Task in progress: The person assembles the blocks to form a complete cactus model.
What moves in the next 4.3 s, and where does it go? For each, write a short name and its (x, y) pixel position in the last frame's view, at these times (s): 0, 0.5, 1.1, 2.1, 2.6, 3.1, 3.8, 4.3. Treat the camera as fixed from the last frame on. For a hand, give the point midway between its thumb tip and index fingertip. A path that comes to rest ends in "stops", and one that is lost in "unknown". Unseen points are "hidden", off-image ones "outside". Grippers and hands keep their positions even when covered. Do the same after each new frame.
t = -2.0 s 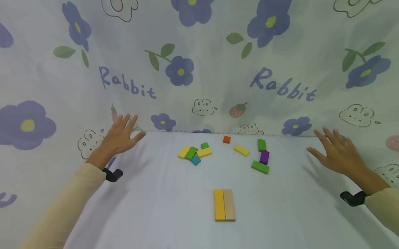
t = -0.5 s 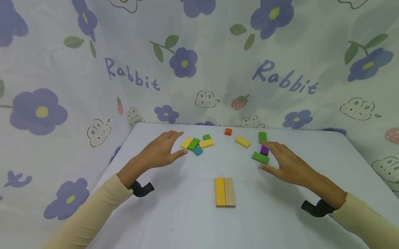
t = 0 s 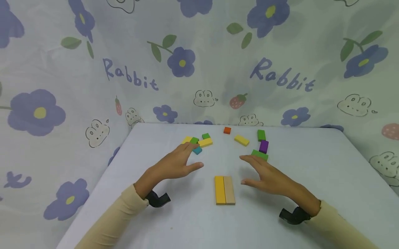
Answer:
long natural wood block: (229, 190) (229, 190) (229, 191) (230, 189) (228, 169) (225, 164) stops
left hand: (196, 156) (211, 172) (217, 190) (220, 191) (221, 192) (220, 192) (220, 190) (223, 194)
right hand: (238, 172) (229, 183) (227, 194) (228, 192) (225, 172) (221, 167) (220, 167) (221, 171)

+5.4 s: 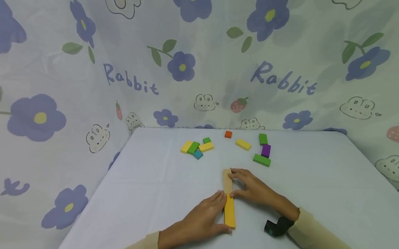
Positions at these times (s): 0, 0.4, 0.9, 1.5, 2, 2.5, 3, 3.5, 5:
long natural wood block: (228, 181) (227, 182) (227, 181) (227, 182) (227, 185) (227, 187) stops
long yellow block: (229, 211) (230, 212) (229, 212) (229, 212) (229, 216) (229, 218) (229, 218) (229, 219) (228, 221)
right hand: (226, 188) (226, 188) (226, 188) (226, 188) (224, 192) (225, 194) (225, 195) (225, 196) (236, 175)

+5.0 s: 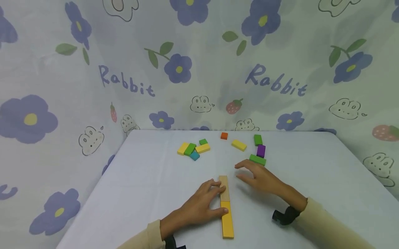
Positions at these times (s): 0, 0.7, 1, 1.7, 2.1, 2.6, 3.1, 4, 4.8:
small orange block: (224, 136) (224, 136) (224, 136) (223, 136) (223, 137) (223, 137) (220, 133) (221, 144) (224, 164)
right hand: (233, 174) (227, 139) (224, 138) (219, 138) (219, 138) (220, 138) (217, 135) (219, 146) (222, 166)

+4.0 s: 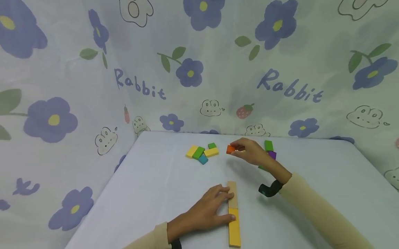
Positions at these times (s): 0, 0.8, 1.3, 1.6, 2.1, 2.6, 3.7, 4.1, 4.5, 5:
small orange block: (231, 149) (233, 170) (231, 176) stops
right hand: (228, 151) (231, 172) (228, 178) (229, 179) (229, 179) (230, 180) (231, 182) (232, 181) (233, 180) (246, 171)

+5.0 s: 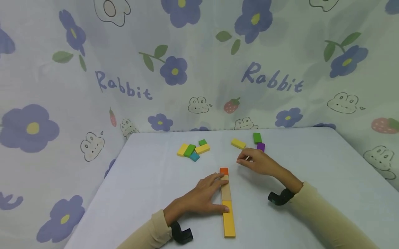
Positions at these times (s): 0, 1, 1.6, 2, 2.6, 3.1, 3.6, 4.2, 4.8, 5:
green rectangular block: (257, 158) (257, 159) (256, 158) (255, 158) (248, 168) (241, 174) (238, 179) stops
right hand: (235, 164) (256, 162) (256, 162) (255, 161) (247, 171) (240, 177) (236, 181) stops

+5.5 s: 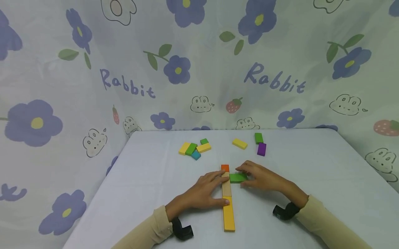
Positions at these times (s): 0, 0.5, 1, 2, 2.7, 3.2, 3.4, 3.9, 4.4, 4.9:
purple block: (261, 149) (261, 149) (261, 149) (261, 150) (262, 151) (262, 151) (261, 151) (259, 151) (253, 154) (248, 160)
right hand: (236, 181) (248, 164) (262, 149) (258, 150) (258, 151) (259, 152) (259, 152) (257, 152) (251, 156) (245, 163)

